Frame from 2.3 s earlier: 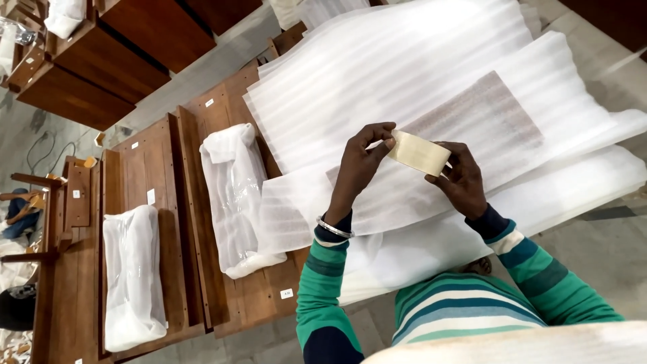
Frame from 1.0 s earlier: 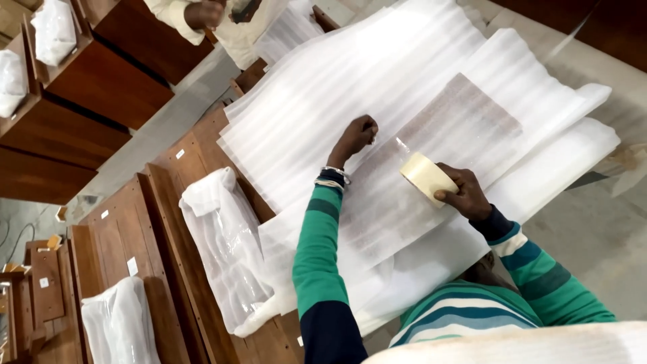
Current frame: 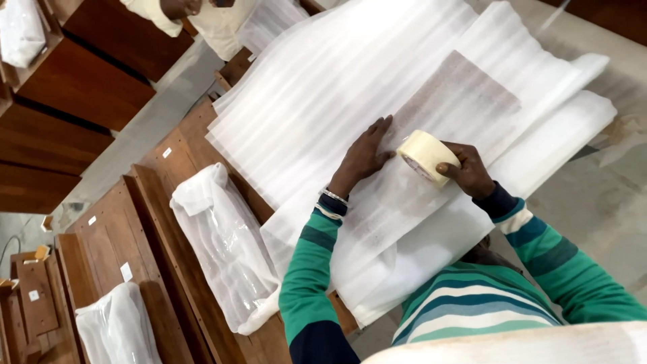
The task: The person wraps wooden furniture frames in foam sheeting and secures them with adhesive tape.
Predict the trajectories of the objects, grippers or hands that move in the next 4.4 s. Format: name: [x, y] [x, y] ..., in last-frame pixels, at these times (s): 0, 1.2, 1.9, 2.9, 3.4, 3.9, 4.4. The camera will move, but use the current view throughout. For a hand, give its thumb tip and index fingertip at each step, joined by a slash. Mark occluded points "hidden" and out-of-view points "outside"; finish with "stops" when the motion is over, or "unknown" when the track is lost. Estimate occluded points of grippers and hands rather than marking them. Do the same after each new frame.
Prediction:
roll of clear adhesive tape: [427, 159] [499, 225] [509, 231] [510, 230] [502, 232] [504, 246] [559, 201]
left hand: [393, 151]/[388, 113] [465, 191]/[477, 179] [493, 199]/[484, 192] [479, 200]/[475, 196] [473, 196]/[462, 196] [468, 189]/[469, 191] [468, 203]/[491, 173]
right hand: [437, 163]/[430, 143] [473, 201]/[472, 195] [486, 205]/[481, 199] [482, 204]/[481, 194] [470, 204]/[468, 199] [478, 225]/[486, 227] [537, 192]/[529, 183]

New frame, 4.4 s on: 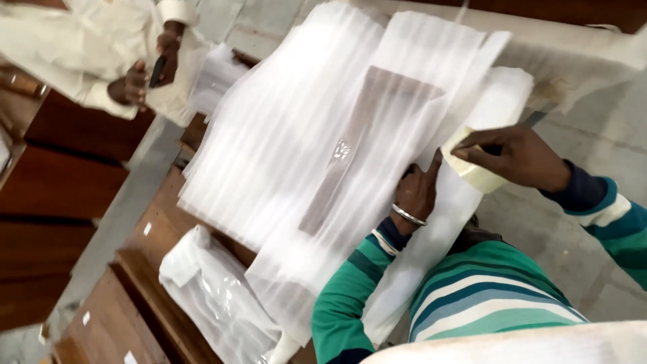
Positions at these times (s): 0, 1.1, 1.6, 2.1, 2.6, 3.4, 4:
roll of clear adhesive tape: [473, 162] [299, 124] stops
wooden frame wrapped in white foam sheet: [371, 160] [357, 160] [364, 162] [362, 157] [353, 149] [354, 145] [346, 154]
left hand: [425, 187]/[436, 155] [356, 272]/[339, 273] [353, 258]/[344, 264] [347, 257]/[333, 256] [343, 245]/[324, 246] [308, 270]/[304, 276] [324, 265]/[314, 273]
right hand: [461, 159]/[456, 153] [370, 94]/[354, 84] [419, 113]/[414, 95] [422, 118]/[417, 95] [380, 154]/[363, 133] [338, 232]/[316, 235] [335, 217]/[319, 215]

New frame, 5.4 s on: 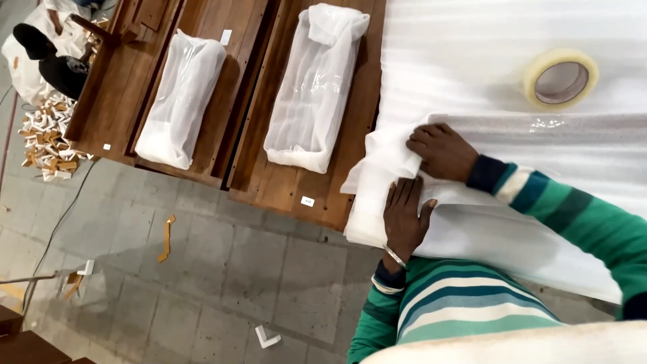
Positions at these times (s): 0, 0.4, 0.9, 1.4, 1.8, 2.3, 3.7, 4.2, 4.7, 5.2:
roll of clear adhesive tape: [560, 80] [560, 80] [560, 80] [560, 80] [560, 80] [560, 80] [560, 80] [553, 89] [548, 74] [460, 148]
wooden frame wrapped in white foam sheet: [551, 164] [553, 158] [549, 154] [550, 156] [552, 157] [553, 156] [575, 166] [573, 170] [562, 171] [558, 163]
left hand: [434, 198]/[418, 177] [434, 205]/[415, 184] [419, 217]/[400, 203] [445, 201]/[422, 180] [441, 200]/[415, 175] [412, 185]/[409, 177] [462, 180]/[469, 152] [484, 189]/[466, 165] [504, 199]/[473, 164] [499, 196]/[484, 172]
right hand: [427, 155]/[411, 146] [421, 172]/[406, 142] [419, 164]/[404, 139] [414, 158]/[401, 133] [419, 152]/[404, 138] [420, 182]/[404, 162] [465, 208]/[467, 198] [546, 104]/[537, 99] [562, 96]/[543, 92] [483, 134]/[464, 122]

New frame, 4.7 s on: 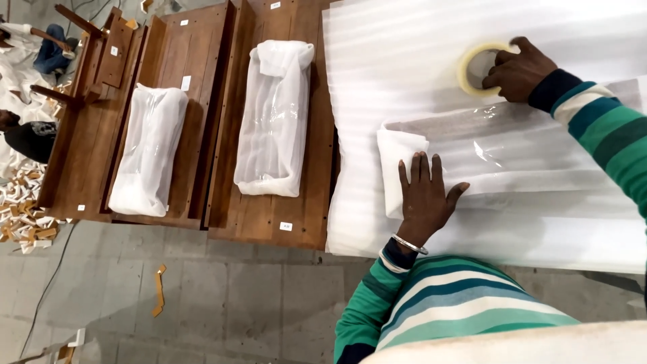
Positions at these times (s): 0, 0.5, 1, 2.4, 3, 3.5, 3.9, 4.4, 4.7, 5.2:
roll of clear adhesive tape: [485, 69] [416, 145] [405, 149] [421, 145] [420, 147] [529, 146] [530, 160] [529, 156] [538, 158] [538, 168]
wooden frame wrapped in white foam sheet: [511, 152] [507, 146] [493, 148] [503, 144] [499, 153] [479, 152] [484, 153] [481, 147] [485, 153] [482, 162]
left hand: [466, 186]/[434, 158] [462, 184]/[446, 164] [366, 158]/[380, 156] [377, 159]/[372, 154] [434, 180]/[391, 145] [421, 187]/[385, 154] [419, 182]/[384, 149] [524, 193]/[510, 153] [536, 181]/[516, 155] [615, 173]/[595, 145]
right hand: [503, 86]/[487, 86] [436, 130]/[419, 122] [415, 136]/[407, 130] [409, 149]/[399, 145] [412, 154]/[396, 142] [521, 185]/[510, 147] [512, 200]/[516, 170] [569, 169]/[573, 139] [614, 141]/outside [604, 154]/[581, 157]

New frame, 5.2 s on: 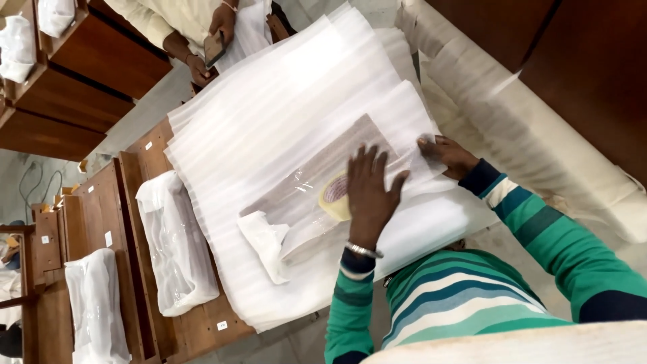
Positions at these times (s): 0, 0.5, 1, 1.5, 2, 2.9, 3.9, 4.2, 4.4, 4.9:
wooden frame wrapped in white foam sheet: [326, 198] [324, 202] [327, 200] [328, 201] [328, 204] [322, 200] [325, 200] [323, 197] [325, 194] [315, 183]
left hand: [401, 170]/[380, 154] [438, 181]/[410, 164] [415, 172]/[412, 154] [406, 164]/[395, 144] [400, 144]/[398, 146] [411, 158]/[401, 157] [402, 160]/[398, 162] [399, 153]/[392, 144] [392, 149]/[381, 132] [397, 148]/[372, 139]
right hand: [418, 140]/[411, 147] [404, 120]/[403, 82] [404, 147]/[396, 139] [429, 156]/[423, 145] [418, 165]/[419, 155] [408, 146]/[411, 111] [398, 126]/[407, 123] [384, 129]/[390, 129] [378, 129]/[381, 128] [366, 130]/[370, 126]

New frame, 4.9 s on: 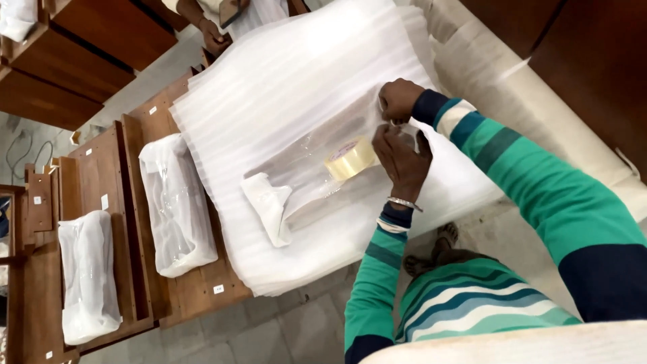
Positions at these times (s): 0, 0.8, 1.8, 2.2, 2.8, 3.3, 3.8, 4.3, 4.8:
roll of clear adhesive tape: [351, 160] [349, 165] [364, 151] [362, 146] [447, 108] [444, 111] [442, 110] [441, 107] [450, 109]
left hand: [422, 135]/[398, 124] [426, 138]/[400, 133] [430, 138]/[403, 136] [426, 140]/[401, 137] [422, 145]/[401, 146] [408, 143]/[364, 137] [387, 152]/[343, 153] [372, 179]/[346, 193] [419, 120]/[412, 112]
right hand: [387, 119]/[391, 114] [346, 170]/[327, 159] [365, 168]/[337, 163] [361, 163]/[338, 159] [427, 124]/[421, 126] [424, 131]/[417, 127] [425, 127]/[421, 125] [423, 123]/[417, 119] [428, 122]/[409, 109]

